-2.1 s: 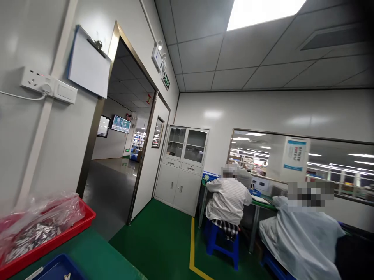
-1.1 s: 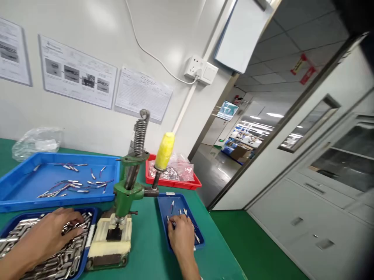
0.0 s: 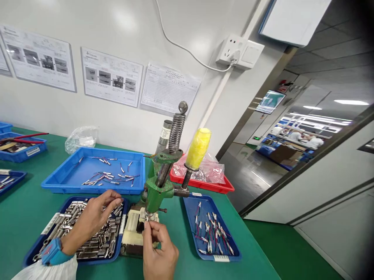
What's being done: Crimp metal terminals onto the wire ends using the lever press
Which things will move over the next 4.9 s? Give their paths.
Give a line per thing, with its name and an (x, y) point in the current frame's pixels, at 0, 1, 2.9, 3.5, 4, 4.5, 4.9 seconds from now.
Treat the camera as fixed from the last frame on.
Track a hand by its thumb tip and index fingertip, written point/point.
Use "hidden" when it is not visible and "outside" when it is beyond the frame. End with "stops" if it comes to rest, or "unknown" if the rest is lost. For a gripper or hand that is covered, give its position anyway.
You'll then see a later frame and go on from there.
press lever with yellow handle: (198, 149) (198, 149) (214, 212) (199, 148) stops
short wire with white tip: (147, 220) (147, 219) (144, 236) (145, 225) (150, 221) (125, 197) (117, 194)
metal terminal sleeve: (121, 201) (130, 202) (145, 225) (146, 216) (150, 215) (124, 190) (113, 185)
short wire with white tip: hidden hidden hidden hidden (196, 201) (190, 204) (189, 204)
left hand: (122, 200)/(121, 202) (130, 205)/(129, 196) (143, 218)/(144, 212) (143, 216)/(143, 211) (150, 221)/(150, 215) (125, 194)/(128, 192) (112, 186)/(116, 181)
right hand: (147, 224)/(145, 228) (145, 223)/(144, 239) (226, 152)/(211, 177) (199, 207)/(200, 207) (196, 205)/(197, 207) (192, 204)/(192, 206) (192, 204)/(191, 206)

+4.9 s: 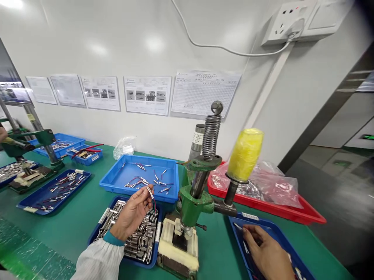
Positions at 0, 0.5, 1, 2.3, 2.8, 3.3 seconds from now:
short wire with white tip: (239, 227) (238, 228) (238, 230) (183, 236) stops
metal terminal sleeve: hidden hidden hidden (164, 209) (171, 213) (181, 226)
left hand: (148, 190)/(151, 186) (148, 185)/(143, 174) (154, 218)/(159, 216) (164, 212)/(167, 207) (169, 216)/(172, 213) (181, 225)/(183, 211)
right hand: (243, 228)/(242, 230) (242, 228)/(240, 230) (239, 229)/(238, 231) (180, 238)/(181, 254) stops

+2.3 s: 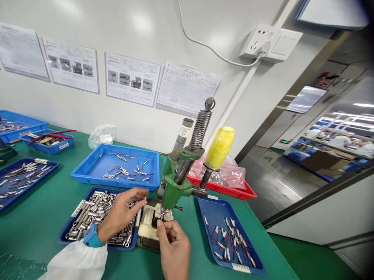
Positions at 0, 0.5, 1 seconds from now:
metal terminal sleeve: (146, 198) (152, 201) (161, 211)
left hand: (146, 200)/(148, 195) (151, 203)/(153, 200) (161, 209)/(163, 198)

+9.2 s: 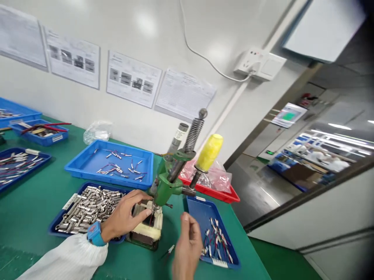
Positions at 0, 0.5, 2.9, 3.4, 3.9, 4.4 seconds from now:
press lever with yellow handle: (209, 152) (226, 203) (210, 150) stops
short wire with white tip: (169, 252) (169, 252) hidden hidden (165, 227) (154, 211)
left hand: (150, 208)/(152, 201) (150, 208)/(152, 204) (128, 192)/(129, 194) (126, 199)/(127, 197) (128, 196)/(133, 196) (139, 191)/(140, 187)
right hand: (188, 213)/(184, 213) (251, 151)/(230, 166) unknown

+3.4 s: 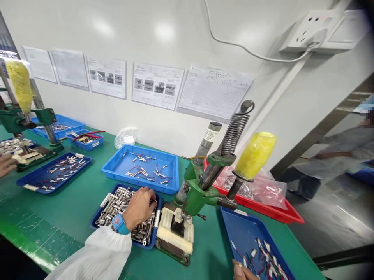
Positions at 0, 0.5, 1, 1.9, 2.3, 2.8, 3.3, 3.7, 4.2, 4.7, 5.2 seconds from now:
short wire with white tip: hidden (199, 242) (184, 221) (184, 221) (185, 226) (181, 223) (182, 225) (185, 223) (186, 225) (190, 224) hidden
metal terminal sleeve: hidden hidden (166, 197) (181, 213) (184, 218) (181, 214) (183, 216) (183, 215) (183, 216) (182, 211) hidden
short wire with white tip: hidden hidden hidden hidden hidden hidden hidden (251, 274) (211, 245) (205, 232) (205, 233)
left hand: (153, 203)/(154, 201) (155, 200)/(160, 201) (167, 197)/(167, 193) (182, 210)/(182, 196) (180, 215)/(183, 205) (177, 215)/(179, 210) (178, 216)/(179, 210) (179, 216)/(178, 210) (178, 216)/(180, 207) (189, 217)/(185, 222) (156, 201)/(158, 201)

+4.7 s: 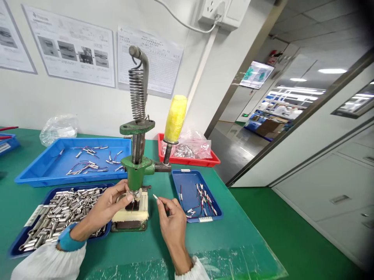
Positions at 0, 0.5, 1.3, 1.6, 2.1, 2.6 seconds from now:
short wire with white tip: (157, 198) (157, 199) (132, 200) (133, 199) (132, 200) (134, 204)
metal terminal sleeve: hidden hidden (116, 187) (129, 191) (132, 194) (133, 196)
left hand: (134, 195)/(134, 200) (108, 192)/(111, 190) (115, 187)/(117, 185) (126, 190)/(126, 187) (130, 191)/(131, 180) (128, 196)/(131, 184)
right hand: (160, 200)/(157, 199) (158, 202)/(158, 204) (132, 201)/(136, 218) (132, 201)/(133, 216) (133, 202)/(134, 217) (153, 199)/(153, 205)

